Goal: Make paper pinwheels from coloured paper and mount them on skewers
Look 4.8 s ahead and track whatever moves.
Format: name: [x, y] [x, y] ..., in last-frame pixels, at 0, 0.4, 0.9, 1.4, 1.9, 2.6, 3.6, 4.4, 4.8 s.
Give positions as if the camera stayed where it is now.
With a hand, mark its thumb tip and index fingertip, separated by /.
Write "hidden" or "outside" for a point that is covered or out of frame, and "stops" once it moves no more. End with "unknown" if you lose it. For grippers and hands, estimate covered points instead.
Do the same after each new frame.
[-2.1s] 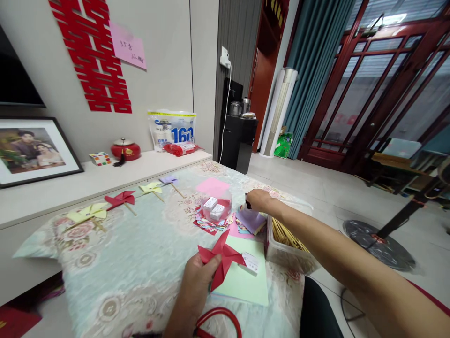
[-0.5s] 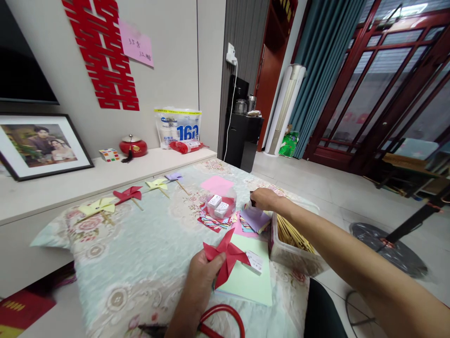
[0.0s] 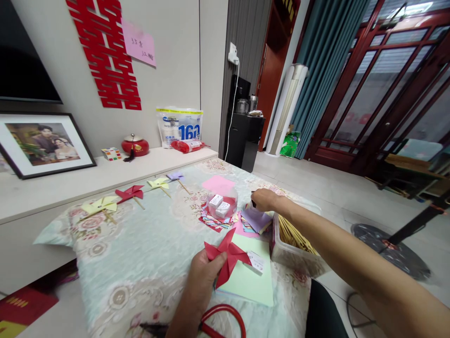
metal thumbtack: hidden hidden hidden hidden hidden [247, 221] [238, 264] [235, 258] [235, 259]
right hand: [254, 208]/[253, 202] [255, 208]/[254, 202] [255, 206]/[254, 200] [255, 206]/[254, 201] [253, 205]/[252, 199] [249, 223]/[252, 227] [243, 259]/[241, 269] [236, 255]/[237, 262] [237, 255]/[237, 260]

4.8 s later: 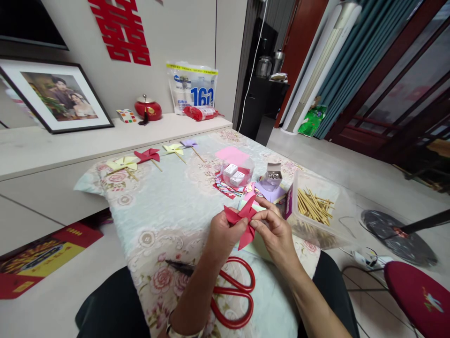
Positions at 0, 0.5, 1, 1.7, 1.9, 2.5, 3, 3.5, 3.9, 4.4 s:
left hand: [249, 220]/[245, 222] [250, 220]/[246, 221] [250, 221]/[247, 221] [251, 222]/[246, 222] [250, 222]/[246, 223] [252, 220]/[248, 220] [252, 220]/[247, 220] [254, 220]/[249, 221] [256, 220]/[256, 220] [259, 222]/[256, 220]
right hand: [252, 219]/[252, 223] [253, 221]/[252, 228] [254, 222]/[253, 229] [254, 223]/[254, 229] [253, 223]/[254, 228] [254, 223]/[255, 223] [253, 222]/[255, 222] [254, 221]/[256, 221] [254, 219]/[260, 200] [257, 219]/[260, 200]

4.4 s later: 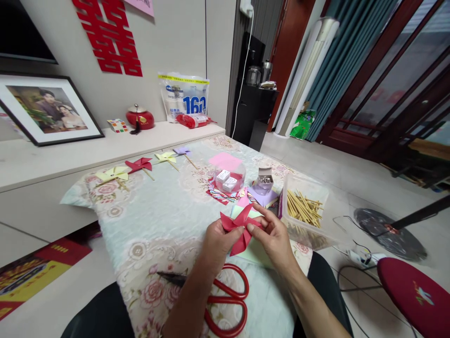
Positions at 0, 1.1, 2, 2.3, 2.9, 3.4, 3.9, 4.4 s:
red paper pinwheel: [241, 226] [238, 222] [240, 224] [239, 223] [232, 229] [243, 225] [251, 236] [274, 264]
wooden skewer: hidden hidden hidden [310, 196] [276, 240] [244, 273] [244, 273] [250, 258]
left hand: [250, 227]/[248, 225] [248, 223]/[243, 221] [248, 226]/[242, 225] [246, 224]/[242, 222] [245, 231]/[238, 236] [248, 226]/[246, 225] [261, 241]/[258, 235] [234, 216]/[245, 221]
right hand: [248, 224]/[251, 204] [308, 198]/[305, 201] [296, 210]/[298, 205] [309, 203]/[311, 205] [277, 239]/[278, 239] [270, 247]/[263, 227] [251, 239]/[258, 242] [283, 266]/[280, 261]

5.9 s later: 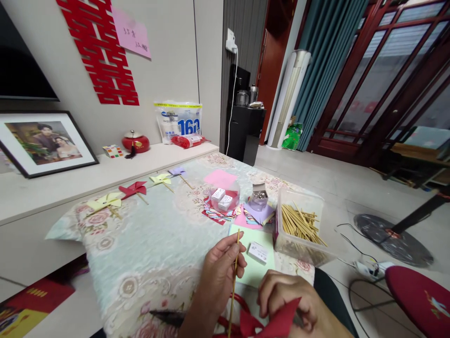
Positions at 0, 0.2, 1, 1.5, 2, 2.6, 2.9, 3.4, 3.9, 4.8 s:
red paper pinwheel: [269, 322] [272, 305] [257, 285] [266, 251] [273, 245] [276, 243] stops
wooden skewer: [234, 282] [236, 282] [233, 274] [238, 245] [259, 236] [262, 229] [268, 228] [273, 224] stops
left hand: [244, 244]/[243, 236] [246, 245]/[246, 237] [241, 244]/[243, 235] [239, 211]/[231, 206] [257, 224]/[251, 216] [260, 231]/[255, 221] [266, 241]/[263, 226] [270, 238]/[269, 224] [268, 238]/[268, 226] [265, 238]/[266, 227]
right hand: [272, 335]/[274, 335] [278, 304]/[276, 312] [264, 281]/[257, 290] [272, 247]/[267, 254] [279, 241]/[274, 247] [277, 238]/[273, 243] [281, 236]/[274, 239] stops

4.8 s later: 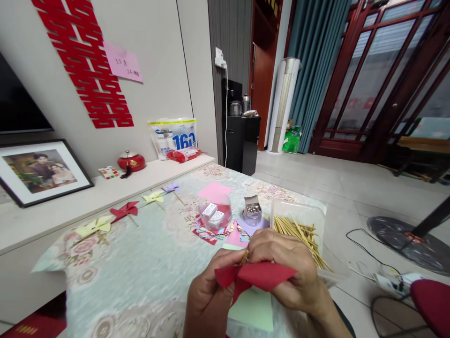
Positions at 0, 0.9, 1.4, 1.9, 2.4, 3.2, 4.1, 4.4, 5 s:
red paper pinwheel: [253, 276] [254, 275] [251, 275] [251, 287] [250, 284] [248, 283] [250, 288] stops
wooden skewer: [244, 259] [245, 260] [244, 260] [236, 258] [238, 292] [231, 310] [232, 306] [232, 310] [234, 311]
left hand: [241, 271]/[243, 256] [239, 273]/[245, 256] [238, 273]/[243, 260] [237, 270]/[238, 257] [236, 275]/[242, 264] [234, 273]/[240, 265] [235, 279]/[241, 272] [239, 276]/[237, 271] [238, 279]/[238, 270]
right hand: [257, 266]/[249, 273] [256, 266]/[250, 273] [254, 270]/[247, 274] [255, 276]/[242, 284] [254, 274]/[241, 276] [258, 276]/[240, 278] [256, 285]/[240, 286] [252, 284]/[239, 282] [250, 280]/[239, 284]

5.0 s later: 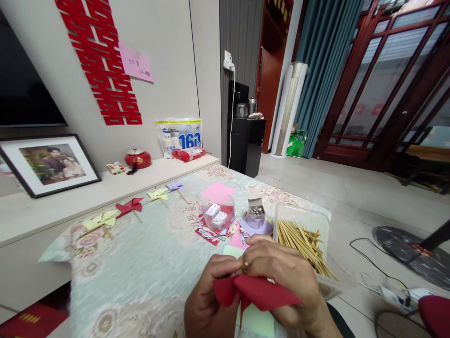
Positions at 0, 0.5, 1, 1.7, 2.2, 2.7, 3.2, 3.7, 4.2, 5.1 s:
red paper pinwheel: [253, 292] [256, 296] [256, 296] [253, 289] [259, 297] [249, 274] [236, 252] [220, 252] [218, 252] [217, 254]
wooden skewer: [239, 314] [239, 315] [239, 316] [195, 279] [188, 281] [188, 288] [204, 300] [219, 312] [220, 314] [222, 316]
left hand: [243, 281]/[243, 271] [241, 284]/[242, 274] [240, 286]/[241, 275] [235, 284]/[239, 275] [229, 280]/[240, 277] [231, 275]/[242, 271] [241, 262]/[239, 259] [227, 251]/[223, 258] [224, 250]/[221, 260] [224, 254]/[223, 260]
right hand: [257, 282]/[245, 286] [257, 286]/[247, 290] [258, 284]/[245, 289] [255, 282]/[240, 270] [260, 293]/[239, 277] [253, 264]/[243, 270] [237, 251]/[233, 244] [238, 249]/[227, 231] [236, 244]/[226, 236] [230, 247]/[222, 246]

